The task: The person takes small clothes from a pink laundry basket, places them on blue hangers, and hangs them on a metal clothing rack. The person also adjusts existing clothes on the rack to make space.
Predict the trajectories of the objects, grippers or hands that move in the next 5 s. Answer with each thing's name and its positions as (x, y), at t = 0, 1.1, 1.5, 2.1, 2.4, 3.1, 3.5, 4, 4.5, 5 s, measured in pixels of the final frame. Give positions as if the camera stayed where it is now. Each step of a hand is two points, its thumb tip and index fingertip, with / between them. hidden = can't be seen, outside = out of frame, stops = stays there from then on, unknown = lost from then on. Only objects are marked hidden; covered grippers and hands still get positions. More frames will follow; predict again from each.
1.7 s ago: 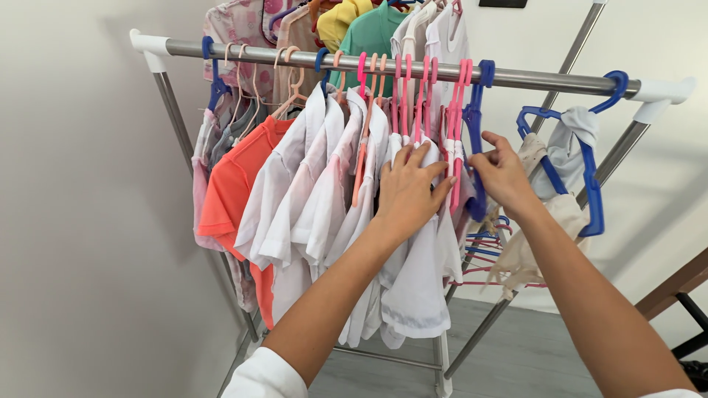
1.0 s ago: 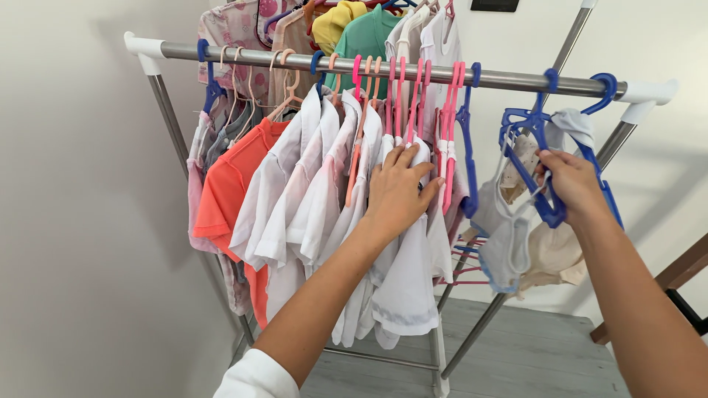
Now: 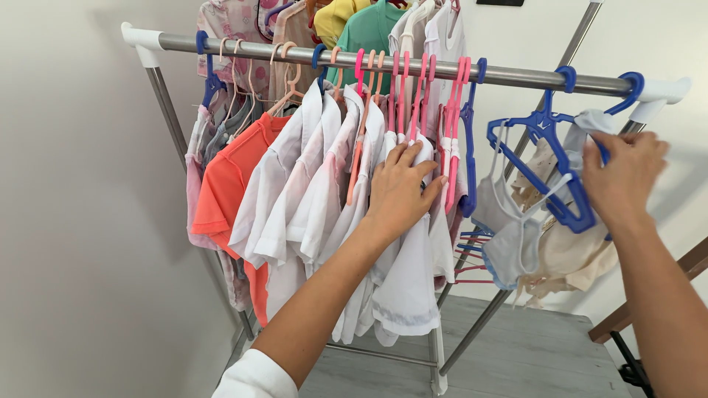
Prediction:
blue hanger with beige and grey garments: (589, 199) (589, 182) stops
blue hanger with pale blue bra: (529, 199) (523, 188) (556, 172) stops
blue hanger with mauve garment: (467, 171) (467, 171) (463, 167) (498, 192) (527, 172) stops
white tank top on pink hanger: (452, 166) (452, 166) (452, 166) (452, 166) (452, 166) (474, 173) (487, 179) (507, 166) stops
red-trimmed white top on pink hanger: (442, 216) (442, 216) (442, 216) (442, 216) (442, 216) (442, 216) (442, 216) (448, 196) (466, 201) (478, 202)
white blouse on dusty pink hanger: (409, 260) (409, 260) (409, 260) (409, 260) (409, 260) (409, 260) (409, 260) (409, 260) (410, 259) (425, 248)
left hand: (443, 182)/(434, 168) (442, 181)/(433, 168) (441, 183)/(432, 171) (438, 184)/(428, 171) (453, 186)/(440, 169) (460, 190)/(423, 174) (457, 191)/(426, 172) (437, 182)/(433, 163) (431, 188)/(433, 170) (452, 183)/(462, 157)
right hand: (594, 154)/(599, 146) (526, 154)/(552, 127) (455, 160)/(466, 139) (509, 166)/(521, 148) (460, 153)/(480, 125) (490, 160)/(492, 143) (504, 162)/(509, 147) (443, 162)/(450, 137) (473, 164)/(477, 143) (481, 169)/(482, 144)

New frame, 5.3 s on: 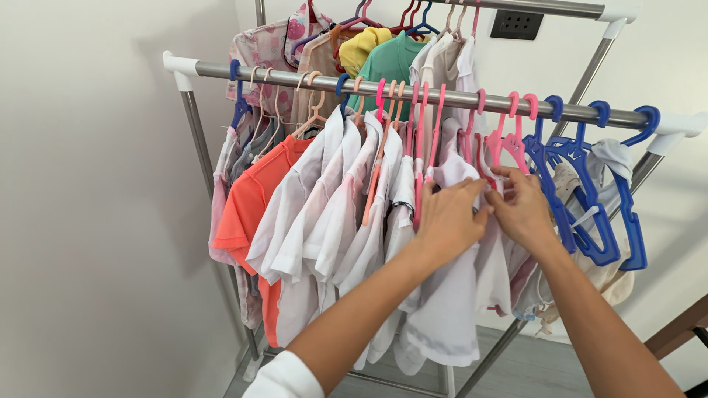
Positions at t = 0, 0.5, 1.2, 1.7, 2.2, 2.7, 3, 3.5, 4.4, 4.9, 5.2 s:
red-trimmed white top on pink hanger: (494, 232) (503, 207) (503, 207) (503, 207) (503, 207) (503, 207) (503, 207) hidden hidden hidden hidden
small white garment on pink hanger: (431, 166) (428, 176) (449, 180) (451, 178) (429, 159) stops
small white garment on pink hanger: (419, 171) (419, 171) (419, 171) (427, 179) (425, 183) (428, 150) (431, 145) (432, 163) stops
navy-trimmed white blouse on pink hanger: (400, 232) (400, 232) (400, 232) (400, 232) (345, 243) (392, 233) (400, 229) (331, 191) stops
white shirt on hot pink hanger: (345, 212) (345, 212) (345, 212) (345, 212) (345, 212) (337, 209) (315, 173) stops
white collared shirt on peach hanger: (315, 207) (315, 207) (315, 207) (315, 207) (315, 207) (301, 212) (300, 194) stops
white collared shirt on blue hanger: (289, 197) (289, 197) (289, 197) (289, 197) (289, 197) (289, 197) (289, 197) (305, 201) (316, 206) (322, 203) (324, 204)
grey-blue top on wire hanger: (252, 151) (252, 151) (252, 151) (252, 151) (252, 151) (252, 151) (252, 151) (252, 151) (252, 151) (248, 196) (217, 189)
pale pink top on blue hanger: (221, 190) (221, 190) (221, 190) (221, 190) (221, 190) (221, 190) (221, 190) (241, 197) (134, 181) (98, 173) (98, 173)
left hand: (480, 208)/(481, 183) (414, 178)/(406, 163) (402, 186)/(396, 179) (394, 199)/(385, 182) (388, 196)/(389, 186) (359, 175)/(362, 169) (289, 143)/(291, 129) (261, 151)/(256, 142) (237, 137)/(226, 113) (274, 173)/(276, 163) (247, 170)/(242, 159)
right hand: (489, 192)/(495, 168) (422, 157)/(426, 134) (426, 155)/(438, 158) (438, 171)/(453, 179) (410, 159)/(416, 146) (427, 159)/(431, 142) (420, 164)/(422, 149) (316, 154)/(324, 136) (316, 151)/(318, 150) (322, 153)/(322, 153) (322, 154)/(322, 154)

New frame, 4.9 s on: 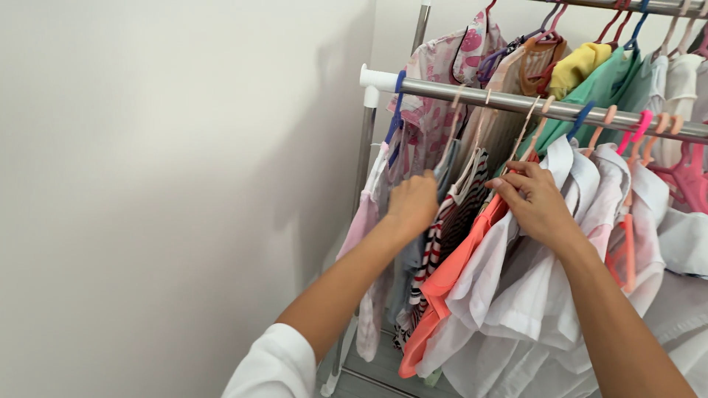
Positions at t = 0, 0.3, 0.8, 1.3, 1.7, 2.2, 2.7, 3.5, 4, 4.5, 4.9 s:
navy-trimmed white blouse on pink hanger: (680, 265) (680, 265) (680, 265) (680, 265) (680, 265) (680, 265) (680, 265) (680, 265) (680, 265) (680, 265) (683, 322)
white collared shirt on peach hanger: (548, 249) (548, 249) (548, 249) (548, 249) (548, 249) (548, 249) (548, 249) (548, 249) (548, 249) (548, 249) (527, 249)
white collared shirt on blue hanger: (498, 243) (498, 245) (494, 250) (496, 249) (496, 253) (499, 249) (508, 247) (497, 243) (494, 243) (494, 243) (484, 250)
coral T-shirt on peach hanger: (454, 265) (454, 265) (454, 265) (454, 265) (454, 265) (459, 263) (449, 246) (434, 240) (443, 250) (452, 237) (452, 237)
brown striped top on wire hanger: hidden hidden hidden hidden hidden hidden hidden hidden (432, 209) (431, 224) (426, 191)
red, black and white striped shirt on hanger: (448, 227) (448, 227) (431, 234) (439, 238) (429, 235) (369, 216) stops
grey-blue top on wire hanger: (418, 227) (395, 218) (382, 187) stops
left hand: (423, 196)/(425, 185) (392, 189)/(388, 176) (451, 221)/(453, 193) (432, 186)/(422, 163) (420, 185)/(414, 190) (501, 193)/(481, 205) (451, 181)/(443, 184) (424, 178)/(414, 181) (457, 182)/(453, 205) (461, 180)/(440, 197) (561, 201)/(542, 202)
right hand: (499, 184)/(490, 182) (499, 185)/(490, 183) (494, 189)/(487, 184) (493, 192)/(483, 186) (493, 192)/(485, 186) (501, 190)/(507, 176) (505, 187)/(506, 175) (502, 195)/(511, 161) (478, 193)/(471, 167) (510, 182)/(507, 153) (595, 185)/(598, 176)

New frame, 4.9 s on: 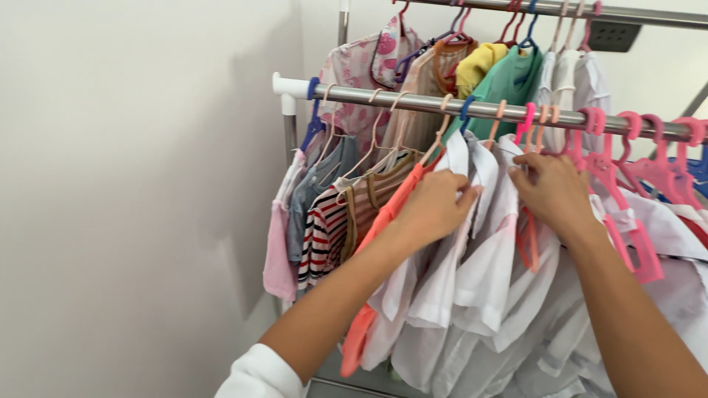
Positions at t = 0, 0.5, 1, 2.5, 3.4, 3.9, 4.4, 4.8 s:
white shirt on peach hanger: (537, 271) (544, 264) (543, 269) (537, 253) hidden hidden hidden hidden
white collared shirt on peach hanger: (454, 238) (436, 241) (429, 234) (429, 234) hidden hidden hidden hidden
white collared shirt on blue hanger: (415, 243) (407, 228) (398, 220) (398, 220) hidden hidden hidden hidden
white top on pink hanger: (592, 83) (592, 83) (592, 83) (592, 83) (581, 93) (639, 85) (655, 49) (655, 49)
left hand: (480, 190)/(467, 193) (441, 205)/(457, 187) (506, 200)/(495, 195) (596, 142)/(576, 137) (524, 95)/(511, 77) (500, 111)/(497, 90) stops
right hand: (513, 172)/(516, 164) (563, 189)/(560, 170) (516, 198)/(527, 199) (606, 105)/(612, 107) (573, 83)/(569, 81) (656, 91)/(659, 100) (597, 68)/(613, 64) (614, 88)/(633, 85)

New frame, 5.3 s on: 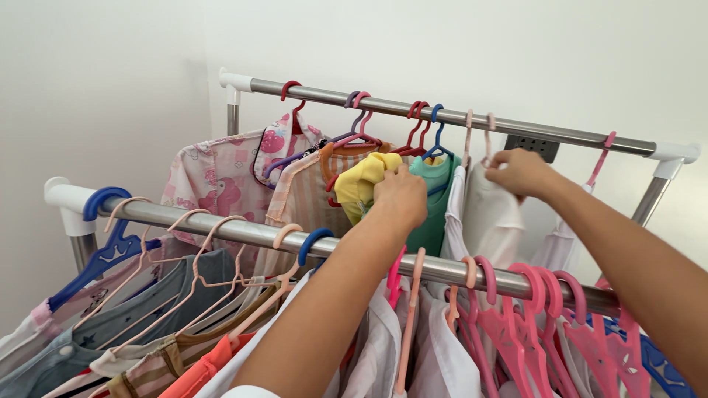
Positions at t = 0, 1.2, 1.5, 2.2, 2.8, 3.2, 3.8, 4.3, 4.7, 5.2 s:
cream top on pale pink hanger: (492, 216) (508, 233) stops
white top on pale pink hanger: (455, 216) (459, 219) (481, 220) (487, 234) stops
green shirt on blue hanger: (431, 208) (431, 208) (431, 208) (437, 217) (440, 220) (445, 224) (445, 230) (450, 224) (451, 232) (451, 232)
yellow garment on red hanger: (363, 182) (363, 182) (363, 182) (363, 182) (363, 180) (404, 183) (414, 191) (419, 193) (408, 206) (418, 202)
red hanger with thin green item: (405, 149) (405, 149) (405, 149) (405, 149) (405, 149) (405, 149) (405, 149) (405, 149) (405, 149) (388, 166)
left hand: (413, 215)/(412, 192) (413, 217)/(411, 196) (411, 215)/(409, 196) (410, 200)/(409, 186) (419, 193)/(419, 178) (382, 178)/(377, 156) (384, 183)/(384, 177) (409, 189)/(405, 181) (433, 174)/(424, 178) (360, 191)/(358, 180)
right hand: (489, 175)/(492, 174) (469, 197)/(458, 180) (498, 199)/(496, 190) (447, 206)/(424, 170) (430, 185)/(426, 169) (455, 187)/(455, 175) (479, 196)/(472, 182) (471, 178)/(461, 166) (438, 181)/(419, 169) (450, 180)/(432, 169)

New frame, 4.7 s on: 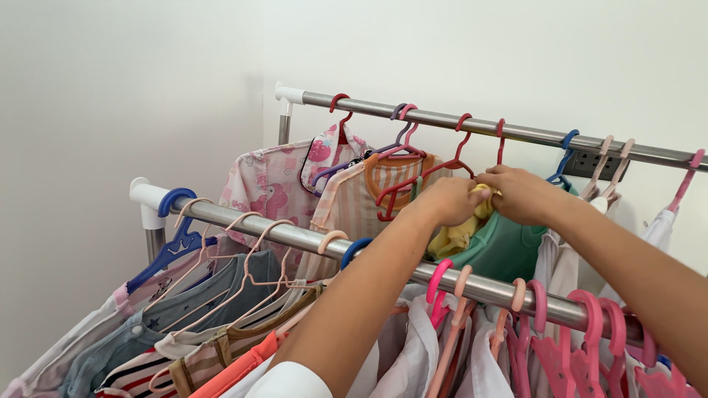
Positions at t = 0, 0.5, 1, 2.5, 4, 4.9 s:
yellow garment on red hanger: (465, 221) (476, 216) (478, 219) (480, 218) (488, 224) (485, 212)
red hanger with thin green item: (442, 175) (448, 179) (447, 188) (440, 189) stops
orange striped top on pink hanger: (360, 201) (360, 201) (360, 201) (392, 212) (399, 211) (399, 211)
pink patterned pajama shirt on red hanger: (284, 185) (284, 185) (284, 185) (284, 185) (303, 189) (324, 195)
left hand: (489, 189)/(479, 193) (410, 203)/(408, 192) (423, 207)/(422, 201) (380, 176)/(387, 169) (313, 156)/(304, 144) (340, 167)/(328, 162)
right hand: (494, 196)/(473, 184) (507, 196)/(487, 184) (514, 195)/(488, 183) (514, 198)/(492, 183) (526, 205)/(502, 187) (522, 203)/(514, 175)

